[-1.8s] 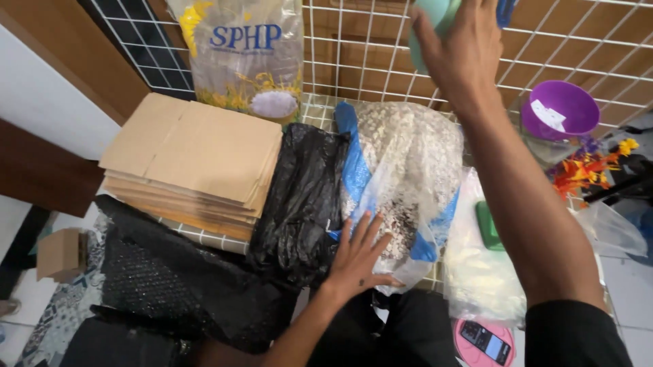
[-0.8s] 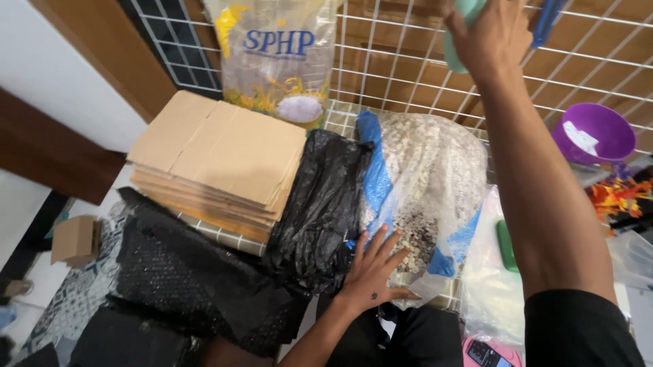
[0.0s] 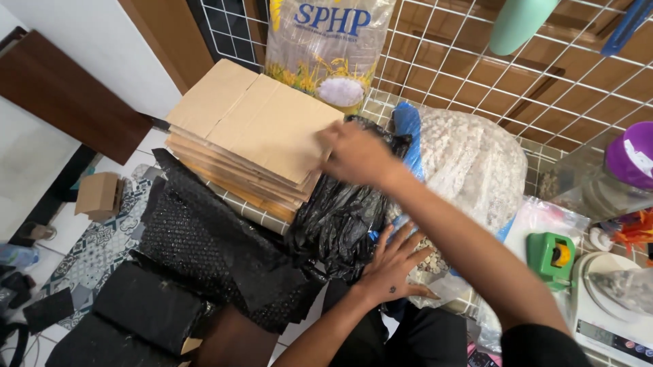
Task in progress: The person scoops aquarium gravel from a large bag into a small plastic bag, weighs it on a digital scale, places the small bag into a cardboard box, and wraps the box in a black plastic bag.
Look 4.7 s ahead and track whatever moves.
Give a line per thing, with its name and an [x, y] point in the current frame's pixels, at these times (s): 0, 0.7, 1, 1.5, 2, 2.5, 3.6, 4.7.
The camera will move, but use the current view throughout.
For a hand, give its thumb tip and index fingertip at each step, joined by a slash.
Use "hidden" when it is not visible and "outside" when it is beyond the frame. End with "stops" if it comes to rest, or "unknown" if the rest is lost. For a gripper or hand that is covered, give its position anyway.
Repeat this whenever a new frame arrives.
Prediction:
brown cardboard box: [255, 122] [275, 82] [388, 95] [564, 155] [627, 196] outside [492, 200] [498, 201]
large clear and blue bag of gravel: [461, 183] [461, 183] [461, 183] [465, 221] [493, 205] [514, 213] [627, 256] [627, 256]
left hand: [435, 296]/[434, 245] [430, 295]/[429, 249] [433, 286]/[428, 250] [445, 326]/[443, 274] [446, 195]/[445, 205] [455, 250]/[449, 254] [504, 249]/[475, 197] [487, 231]/[487, 200]
right hand: [310, 165]/[315, 134] [341, 114]/[342, 108] [502, 136]/[486, 127] outside/[646, 210] outside outside [446, 295]/[497, 261] [516, 264]/[521, 252]

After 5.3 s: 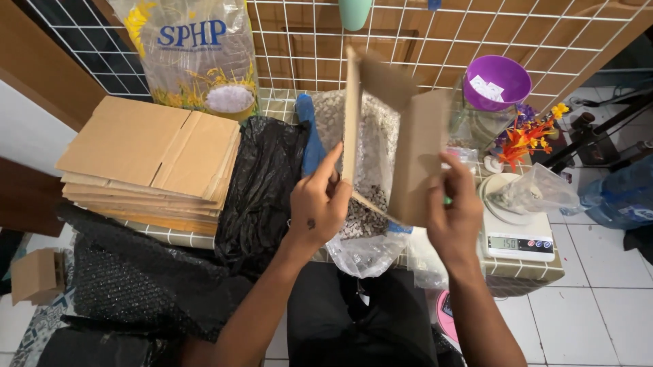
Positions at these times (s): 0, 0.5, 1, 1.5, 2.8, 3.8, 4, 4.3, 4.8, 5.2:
brown cardboard box: [396, 143] [383, 176] [387, 177] [396, 181] [382, 180] [382, 185] [382, 185] [381, 186] [383, 183] [381, 177]
left hand: [343, 185]/[340, 148] [340, 247]/[328, 204] [364, 200]/[335, 151] [373, 149]/[378, 132] [388, 110]/[392, 94] [381, 130]/[403, 110] [381, 125]/[399, 103] [380, 153]/[393, 141] [379, 264]/[370, 228] [373, 243]/[369, 227]
right hand: [440, 184]/[441, 156] [397, 212]/[419, 171] [406, 221]/[409, 180] [413, 216]/[445, 165] [403, 238]/[396, 194] [387, 234]/[398, 184] [387, 231]/[399, 184] [385, 234]/[399, 188] [390, 233]/[403, 190] [406, 229]/[404, 205]

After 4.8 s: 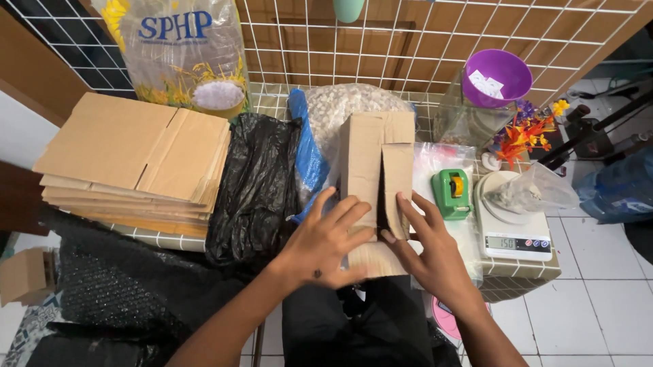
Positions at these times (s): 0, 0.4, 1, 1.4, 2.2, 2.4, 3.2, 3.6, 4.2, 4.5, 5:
brown cardboard box: [379, 186] [376, 178] [372, 176] [372, 175] [404, 197] [377, 207] [365, 205] [367, 203] [366, 205] [366, 204] [360, 204]
left hand: [375, 271]/[365, 233] [369, 248]/[364, 231] [366, 227]/[373, 211] [372, 228]/[372, 210] [335, 214]/[339, 176] [338, 201]/[333, 175] [320, 208]/[312, 198] [354, 206]/[323, 180] [338, 200]/[333, 180] [336, 186]/[333, 179] [372, 208]/[351, 181]
right hand: [387, 237]/[400, 193] [403, 233]/[401, 208] [385, 245]/[386, 212] [385, 231]/[406, 184] [434, 210]/[425, 186] [438, 198]/[414, 179] [412, 198]/[416, 178] [388, 205]/[401, 178] [394, 205]/[400, 167] [390, 193]/[397, 161] [368, 206]/[387, 142]

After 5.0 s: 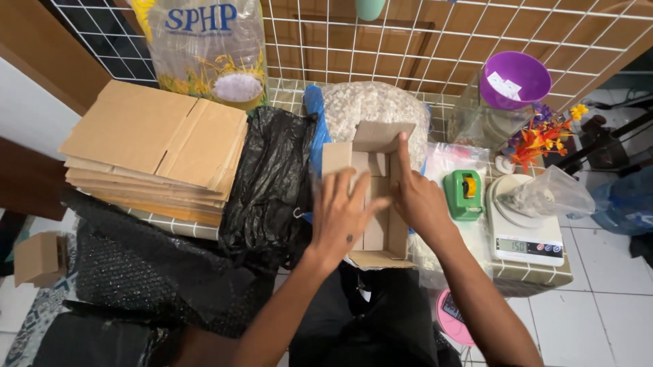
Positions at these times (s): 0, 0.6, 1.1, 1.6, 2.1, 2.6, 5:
brown cardboard box: [373, 198] [365, 205] [357, 200] [374, 190] [374, 198] [362, 198] [366, 188]
left hand: [385, 202]/[366, 175] [381, 266]/[366, 249] [394, 267]/[366, 248] [401, 256]/[375, 249] [387, 263]/[370, 246] [382, 258]/[369, 243] unknown
right hand: [381, 201]/[404, 139] [397, 156]/[399, 145] [406, 148]/[409, 131] [405, 139]/[415, 123] [400, 144]/[398, 139] [403, 148]/[396, 136] [437, 163]/[440, 145]

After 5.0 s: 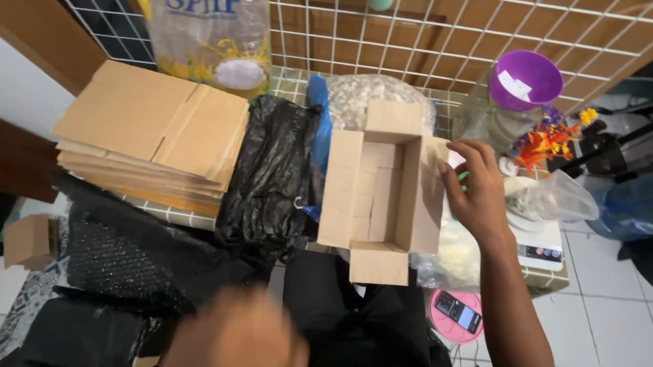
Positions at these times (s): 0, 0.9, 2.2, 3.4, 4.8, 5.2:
brown cardboard box: [383, 192] [383, 250] stops
black plastic bag: [268, 171] [285, 114] [400, 224] [400, 210] [406, 204] [389, 203]
right hand: [445, 162]/[450, 144] [431, 182]/[433, 159] [482, 211]/[478, 210] [516, 183]/[507, 184] [514, 169]/[515, 154] [476, 180]/[497, 139]

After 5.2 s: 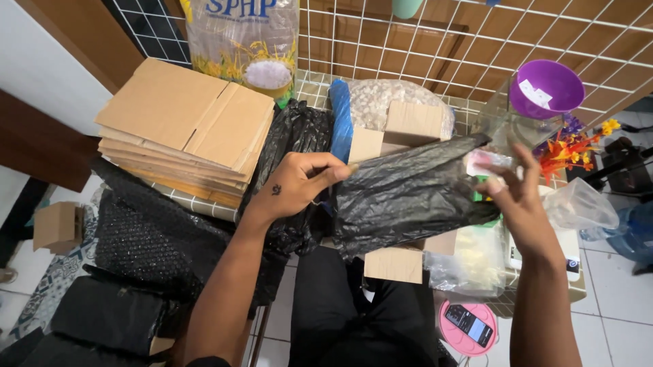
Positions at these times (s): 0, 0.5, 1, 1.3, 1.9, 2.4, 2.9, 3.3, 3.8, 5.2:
black plastic bag: [408, 197] [394, 191] [407, 184] [416, 191] [407, 192] [433, 188] [425, 192] [413, 201] [409, 205] [420, 220]
left hand: [347, 172]/[348, 185] [333, 147]/[339, 123] [334, 128]/[334, 103] [345, 172]/[322, 130] [340, 224]/[346, 204] [359, 218]/[364, 202] [338, 196]/[349, 188] [331, 201]/[336, 186] [332, 212]/[358, 191] [351, 203]/[353, 200]
right hand: [493, 184]/[515, 145] [473, 214]/[473, 174] [491, 210]/[490, 187] [497, 192]/[503, 176] [489, 197]/[496, 181] [533, 214]/[541, 197] [522, 231]/[520, 212] [492, 269]/[491, 245] [510, 211]/[507, 198] [408, 152]/[411, 145]

